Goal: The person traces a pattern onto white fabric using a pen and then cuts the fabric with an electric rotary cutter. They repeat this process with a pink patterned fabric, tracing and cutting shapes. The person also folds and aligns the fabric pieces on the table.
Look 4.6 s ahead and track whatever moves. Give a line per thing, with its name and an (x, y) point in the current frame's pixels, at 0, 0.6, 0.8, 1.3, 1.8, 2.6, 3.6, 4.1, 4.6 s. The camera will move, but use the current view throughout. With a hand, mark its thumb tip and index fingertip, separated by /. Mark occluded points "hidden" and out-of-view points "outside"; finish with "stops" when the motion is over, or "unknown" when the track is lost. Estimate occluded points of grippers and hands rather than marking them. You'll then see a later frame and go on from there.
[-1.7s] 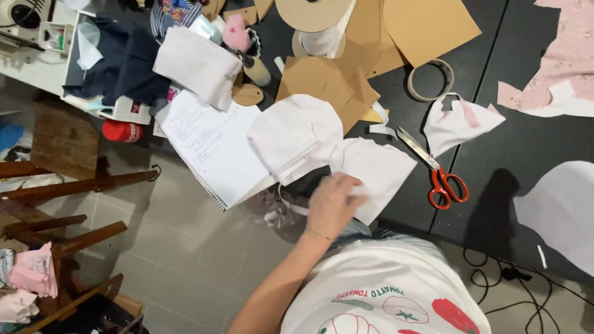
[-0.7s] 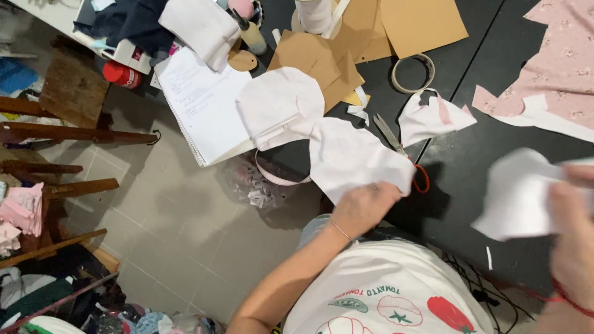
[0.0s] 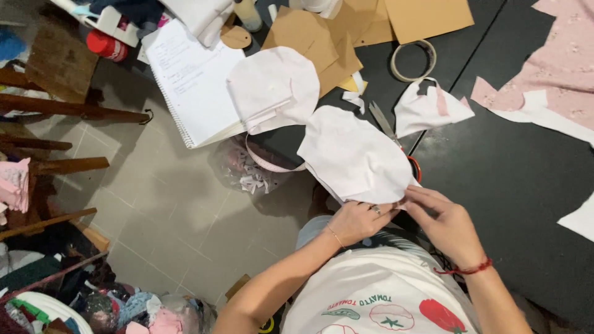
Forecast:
folded white fabric piece: (357, 156) (338, 139) (330, 132) (213, 64) (211, 76) stops
white and pink fabric scrap: (429, 109) (429, 109) (429, 109) (429, 109) (448, 112) (584, 140) (499, 206) (264, 186) hidden
green electric rotary cutter: hidden hidden hidden hidden outside outside outside (540, 217) hidden
left hand: (393, 211)/(393, 212) (354, 177)/(357, 144) (323, 161)/(324, 121) (233, 86)/(214, 47) (425, 124)/(426, 113) outside (487, 177)/(475, 180) (269, 186)/(259, 183) (413, 229)/(410, 230)
right hand: (407, 205)/(404, 191) (366, 165)/(368, 157) (354, 161)/(346, 138) (407, 162)/(401, 150) (519, 243)/(518, 236) outside outside (529, 277)/(510, 240) unknown

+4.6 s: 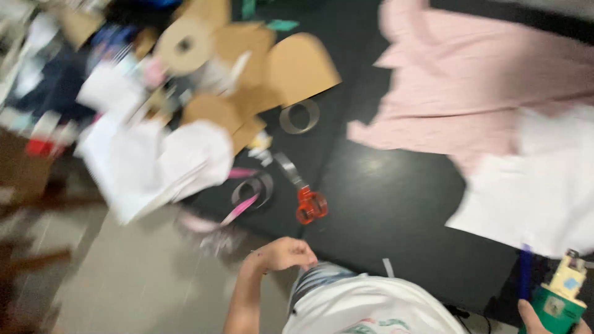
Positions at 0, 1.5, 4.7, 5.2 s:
large white fabric: (534, 190) outside (486, 185) (446, 158)
pink floral fabric: (469, 83) (508, 84) (437, 109) (356, 135)
blue and white pen: (525, 269) (587, 272) outside (533, 197)
left hand: (312, 257)/(313, 259) (386, 153)/(382, 156) (370, 105)/(368, 96) (337, 117)/(335, 108)

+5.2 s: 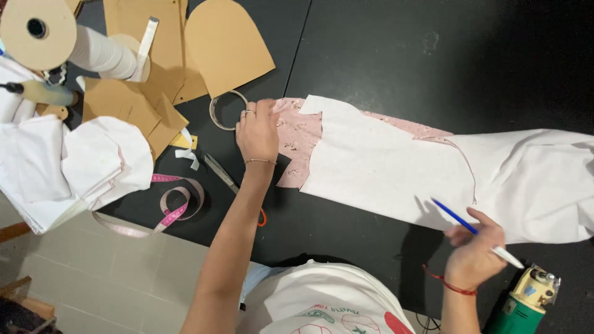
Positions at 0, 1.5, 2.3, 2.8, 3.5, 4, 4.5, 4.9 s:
blue and white pen: (475, 232) (372, 188) (371, 187) (427, 190) (428, 190) (414, 174) (393, 154) (427, 179)
angular cardboard pattern: (121, 104) (121, 104) (185, 123) (357, 165) (360, 165) (360, 164) (352, 162) (359, 162)
left hand: (275, 115)/(271, 105) (200, 159)/(199, 145) (226, 162)/(211, 141) (354, 217)/(369, 210) (367, 206)/(373, 186) (367, 199)/(377, 179) (369, 203)/(377, 181) (369, 204)/(380, 179)
right hand: (497, 226)/(473, 210) (351, 196)/(361, 169) (351, 193)/(360, 168) (395, 180)/(415, 172) (393, 185)/(412, 176) (426, 181)/(412, 151) (383, 149)/(388, 137) (397, 168)/(414, 167)

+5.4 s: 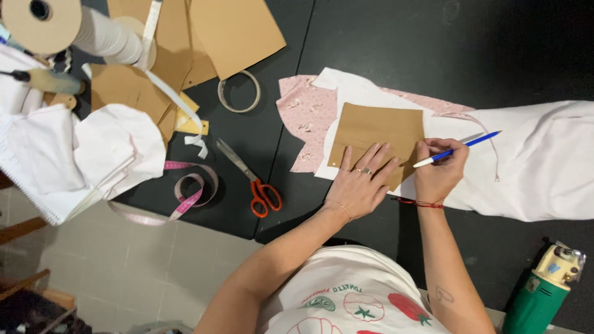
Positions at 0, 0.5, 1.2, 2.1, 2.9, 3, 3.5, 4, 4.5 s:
blue and white pen: (456, 149) (457, 151) (356, 136) (393, 103) (455, 148) (451, 152) (402, 229) (375, 181) (420, 209)
left hand: (389, 184)/(400, 158) (388, 183)/(397, 157) (384, 184)/(383, 166) (386, 183)/(388, 165) (400, 168)/(415, 140) (396, 170)/(413, 141) (383, 184)/(417, 147) (341, 158)/(352, 148) (339, 161)/(353, 152)
right hand: (422, 140)/(442, 143) (423, 140)/(441, 146) (342, 151)/(341, 146) (376, 104)/(376, 98) (447, 138)/(448, 130) (442, 142)/(445, 135) (398, 218)/(399, 213) (360, 178)/(360, 170) (402, 204)/(403, 197)

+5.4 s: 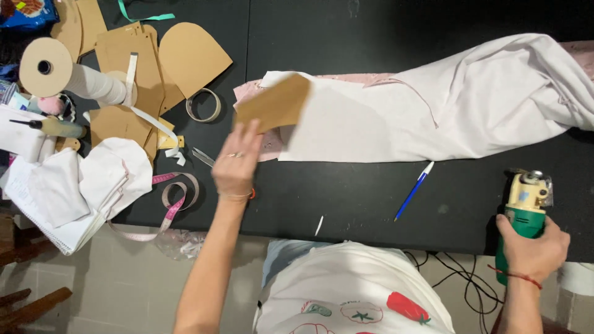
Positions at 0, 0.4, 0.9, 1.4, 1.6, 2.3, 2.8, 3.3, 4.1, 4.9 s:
green electric rotary cutter: (522, 223) (422, 236) (352, 211) (346, 190) (349, 176) (381, 134) (368, 88) (410, 189) (368, 158) (326, 164)
angular cardboard pattern: (274, 104) (209, 109) stops
left hand: (253, 139)/(260, 131) (261, 158)/(270, 153) (322, 165)/(330, 149) (323, 166)/(329, 149) (323, 165)/(329, 149) (319, 164)/(326, 150) (317, 163)/(322, 151) (282, 170)/(280, 151) (281, 170)/(280, 155) (262, 162)/(264, 155)
right hand: (503, 218)/(542, 217) (402, 235)/(413, 225) (316, 201)/(351, 197) (306, 171)/(338, 180) (305, 156)/(334, 166) (353, 132)/(365, 123) (344, 92)/(359, 79) (401, 206)/(398, 174) (360, 176)/(357, 150) (303, 177)/(321, 154)

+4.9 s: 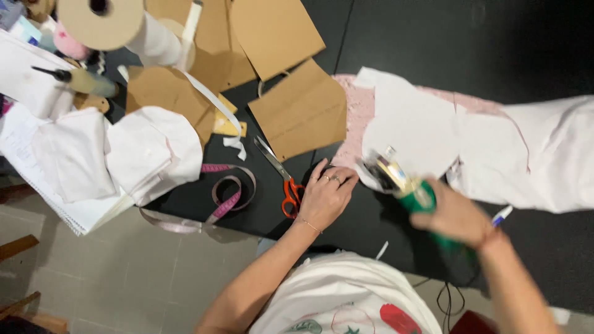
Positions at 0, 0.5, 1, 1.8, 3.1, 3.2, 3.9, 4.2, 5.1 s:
green electric rotary cutter: (413, 197) (375, 216) (378, 184) (413, 117) (453, 272) (451, 269) (441, 235) (437, 218) (541, 260)
white sleeve-shaped fabric piece: (413, 135) (413, 135) (413, 135) (413, 135) (383, 195) (381, 195) stops
pointed white and pink fabric offcut: hidden hidden (361, 134) (334, 109) (335, 115) stops
left hand: (349, 183)/(354, 177) (353, 171)/(352, 161) (346, 164)/(345, 165) (307, 142)/(311, 124) (409, 225)/(390, 175) (409, 225)/(390, 174) (407, 225)/(391, 174) (406, 226)/(390, 173) (419, 182)/(405, 152)
right hand: (404, 216)/(417, 189) (351, 209)/(378, 211) (354, 173)/(385, 180) (387, 120)/(413, 108) (437, 278)/(452, 263) (436, 276)/(449, 258) (421, 245)/(443, 225) (414, 226)/(436, 207) (512, 271)/(560, 269)

